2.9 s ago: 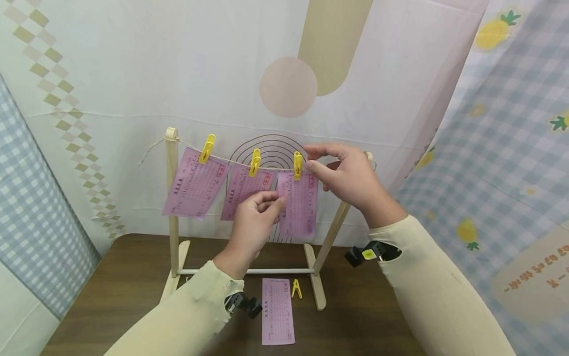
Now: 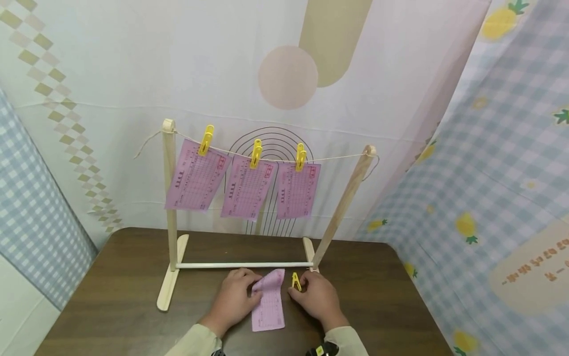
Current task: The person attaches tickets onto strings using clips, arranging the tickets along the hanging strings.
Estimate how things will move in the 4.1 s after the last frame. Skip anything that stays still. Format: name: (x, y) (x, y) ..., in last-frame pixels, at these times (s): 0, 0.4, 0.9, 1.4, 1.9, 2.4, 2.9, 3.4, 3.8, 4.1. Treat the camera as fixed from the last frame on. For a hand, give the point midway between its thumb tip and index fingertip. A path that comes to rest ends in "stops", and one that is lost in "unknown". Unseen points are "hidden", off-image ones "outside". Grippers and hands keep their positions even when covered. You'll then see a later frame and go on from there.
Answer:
pink paper ticket: (269, 301) (261, 310) (267, 298) (267, 265) (285, 242) (292, 226) (310, 214) (326, 209) (330, 206) (332, 204)
yellow plastic clip: (296, 282) (294, 283) (295, 284) (300, 285) (307, 271) (327, 231) (351, 180) (357, 147) (352, 152) (348, 158)
left hand: (263, 285) (261, 282) (260, 286) (262, 259) (276, 234) (285, 216) (303, 205) (319, 195) (323, 193) (325, 191)
right hand: (297, 289) (298, 290) (301, 287) (305, 281) (309, 264) (333, 229) (357, 176) (361, 140) (356, 142) (352, 149)

